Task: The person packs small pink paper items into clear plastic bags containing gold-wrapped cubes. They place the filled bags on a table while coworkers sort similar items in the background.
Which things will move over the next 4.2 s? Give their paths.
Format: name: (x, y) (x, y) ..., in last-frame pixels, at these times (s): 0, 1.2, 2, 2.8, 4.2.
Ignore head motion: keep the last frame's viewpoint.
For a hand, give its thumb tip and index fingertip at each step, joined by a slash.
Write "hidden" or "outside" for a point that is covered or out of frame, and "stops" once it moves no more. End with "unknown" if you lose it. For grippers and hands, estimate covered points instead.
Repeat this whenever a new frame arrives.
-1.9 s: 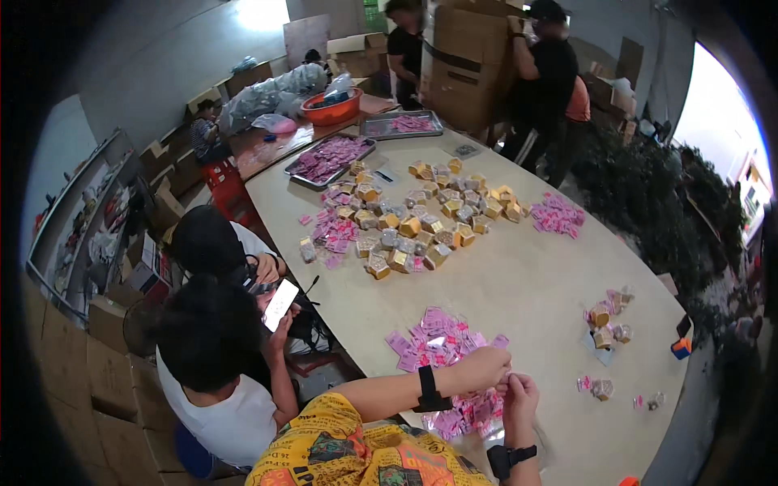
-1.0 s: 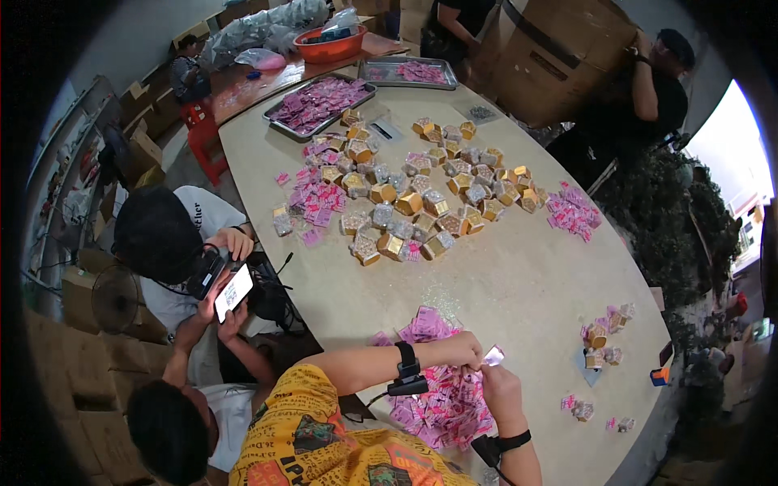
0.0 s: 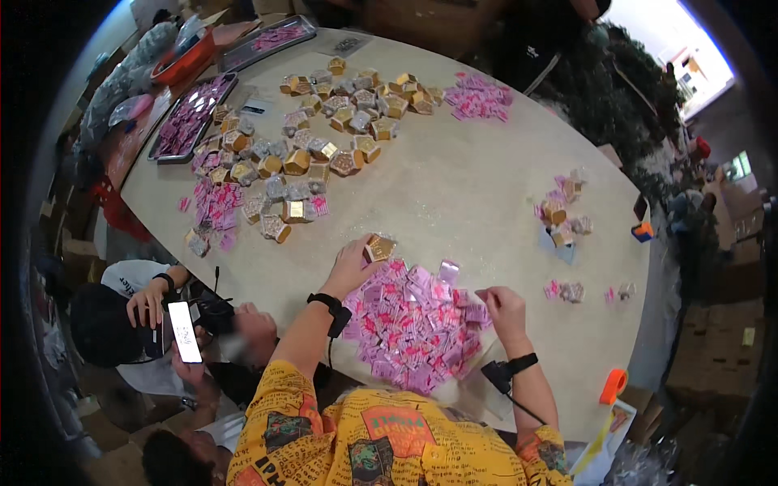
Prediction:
gold pentagonal box: (379, 248) (383, 269) stops
small clear bag with pink label: (468, 298) (494, 372) (500, 378) stops
small heap of pink labels: (478, 98) (478, 98) (478, 98) (480, 96) (539, 140)
left hand: (378, 263)/(367, 234) (372, 327)/(351, 287) (352, 276)/(329, 247) (349, 286)/(331, 253) (348, 276)/(332, 253)
right hand: (489, 295)/(488, 293) (491, 375)/(493, 369) (470, 160)/(479, 137) (457, 111)/(450, 96) (539, 206)/(546, 204)

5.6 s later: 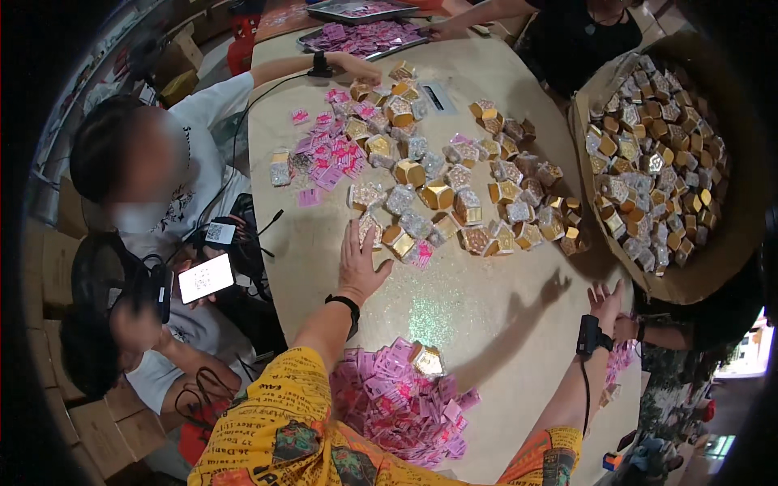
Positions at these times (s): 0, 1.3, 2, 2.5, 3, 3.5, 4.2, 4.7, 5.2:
gold pentagonal box: (425, 358) (425, 358) (425, 358) (425, 358) (425, 358) (425, 358) (425, 358) (425, 358) (466, 358)
left hand: (388, 262)/(372, 227) (378, 263)/(366, 230) (381, 260)/(371, 226) (377, 253)/(363, 221) (381, 260)/(362, 228) (390, 264)/(371, 229) (386, 270)/(370, 230) (376, 353)/(381, 316) (384, 398)/(402, 369)
right hand: (622, 280)/(617, 281) (613, 289)/(607, 293) (594, 301)/(592, 305) (521, 353)/(532, 345) (478, 385)/(499, 372) (478, 385)/(498, 371) (475, 383)/(496, 369) (439, 370)/(461, 346) (469, 364)/(481, 349)

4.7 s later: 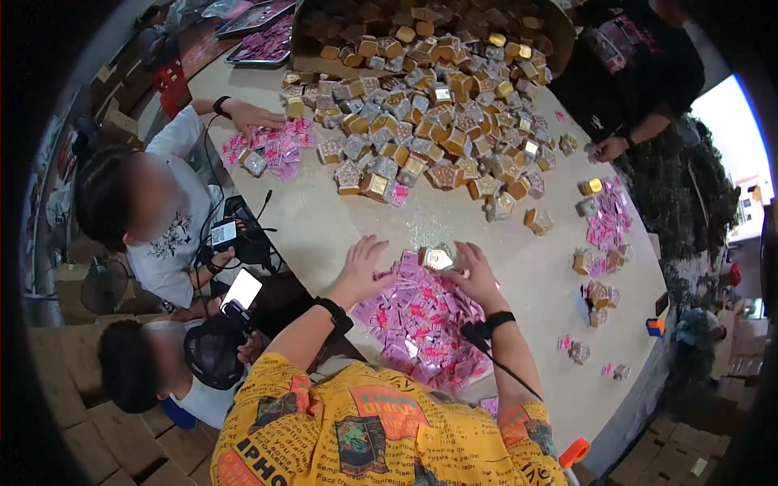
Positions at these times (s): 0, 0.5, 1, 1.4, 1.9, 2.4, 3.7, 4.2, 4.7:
gold pentagonal box: (436, 258) (468, 249) (505, 290) (493, 294) (510, 306) (485, 318) (475, 316) (488, 317) (488, 317)
left hand: (391, 277)/(382, 242) (413, 317)/(419, 284) (415, 304)/(416, 281) (470, 325)/(472, 302) (436, 300)/(429, 293) (400, 299)/(393, 289) (392, 262)/(386, 241) (385, 280)/(384, 261) (398, 297)/(400, 277)
right hand: (450, 271)/(461, 243) (474, 255)/(480, 241) (518, 288)/(511, 276) (506, 292)/(499, 280) (506, 310)/(520, 300) (481, 313)/(495, 305) (470, 316)/(487, 296) (510, 318)/(524, 304) (523, 398)/(523, 396)

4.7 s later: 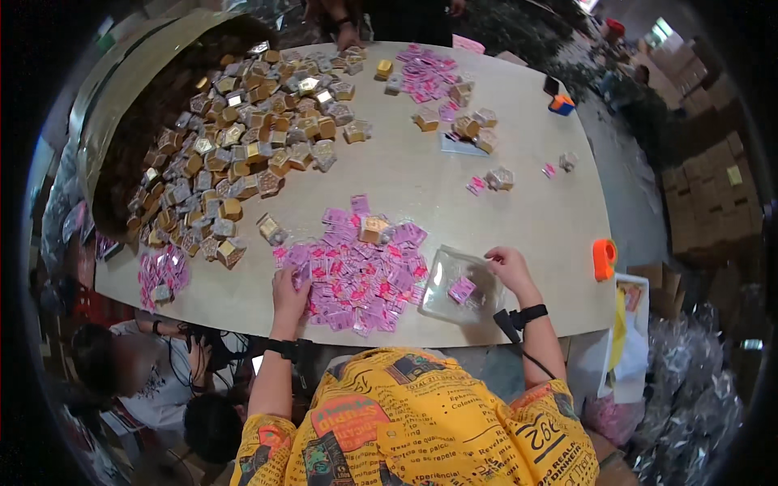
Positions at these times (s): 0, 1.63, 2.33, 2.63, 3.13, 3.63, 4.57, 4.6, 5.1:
small clear plastic bag: hidden (460, 285) (471, 281) (467, 282) (463, 277) (457, 276) (424, 289) (422, 289) (410, 282)
pink paper label: hidden (370, 279) (424, 278) (445, 291) (453, 286) (449, 278) hidden hidden hidden
left hand: (307, 283)/(295, 269) (373, 275)/(375, 280) (422, 271)/(424, 276) (449, 274)/(448, 278) (457, 273)/(457, 274) (454, 283)/(451, 273) (416, 285)/(420, 275) (415, 286)/(418, 277) (408, 275)/(405, 280)
right hand: (487, 259)/(487, 259) (464, 289)/(465, 287) (484, 278)/(482, 277) (484, 271)/(480, 275) (472, 262)/(467, 263) (464, 257)/(458, 266) (424, 280)/(419, 281) (424, 281)/(418, 281) (417, 289)/(417, 276)

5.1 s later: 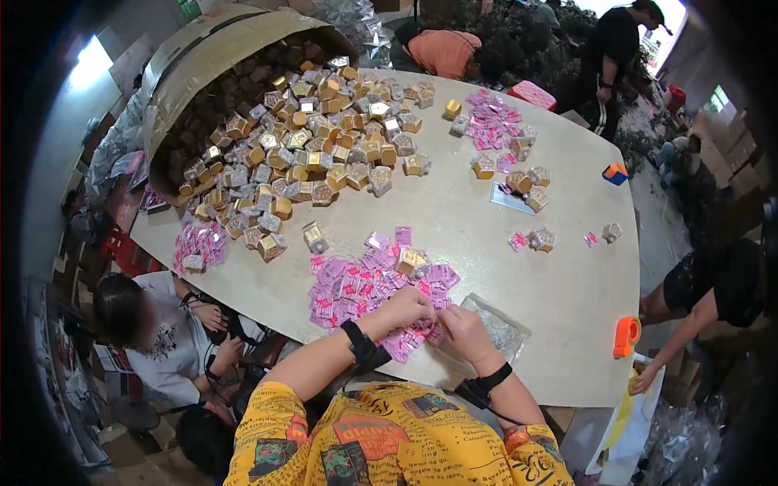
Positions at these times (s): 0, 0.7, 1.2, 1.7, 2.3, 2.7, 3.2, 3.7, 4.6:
gold pentagonal box: (412, 262) (414, 251) (402, 268) (414, 281) (417, 296) (432, 318) (432, 323) (522, 253) (511, 260)
small clear plastic bag: (434, 321) (441, 285) (425, 273) (438, 284) (436, 302) (444, 328) (439, 330) (521, 249) (514, 266)
pink paper label: hidden (441, 295) hidden hidden hidden hidden hidden (517, 242) (519, 276)
left hand: (434, 313)/(430, 318) (423, 269)/(421, 241) (414, 291)/(411, 246) (425, 304)/(425, 261) (428, 316)/(430, 274) (437, 338)/(445, 300) (438, 339)/(445, 304) (402, 296)/(396, 289) (417, 298)/(413, 300)
right hand: (439, 329)/(442, 316) (456, 294)/(457, 290) (444, 291)/(449, 290) (456, 303)/(458, 301) (457, 314)/(457, 313) (457, 332)/(465, 333) (454, 338)/(462, 337) (510, 272)/(513, 273) (484, 342)/(486, 341)

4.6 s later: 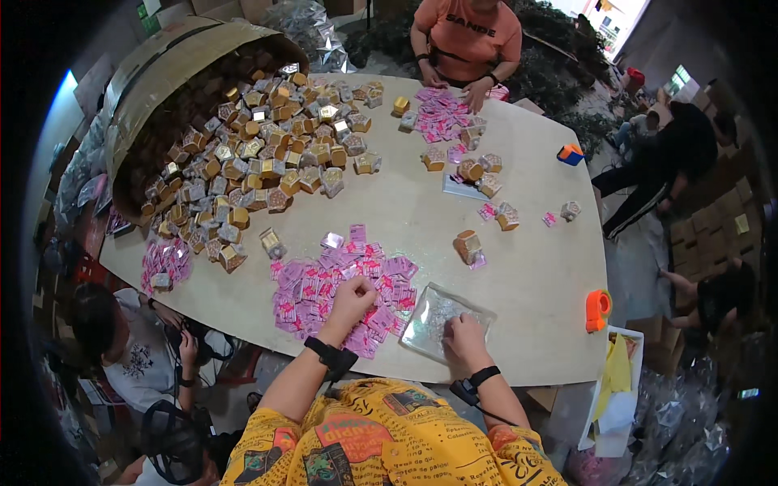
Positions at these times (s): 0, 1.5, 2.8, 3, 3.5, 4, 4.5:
small clear plastic bag: (450, 326) (458, 315) (405, 310) (399, 310) (378, 305) (357, 274) (358, 282)
left hand: (377, 292)/(374, 294) (446, 314)/(443, 315) (400, 297)/(406, 290) (392, 305)/(393, 293) (365, 304)/(360, 303) (329, 268)/(324, 268) (271, 242)/(264, 236)
right hand: (451, 331)/(453, 330) (475, 310)/(478, 311) (410, 293)/(404, 291) (401, 295)/(395, 295) (377, 300)/(374, 302) (366, 294)/(363, 289) (366, 295)/(364, 290)

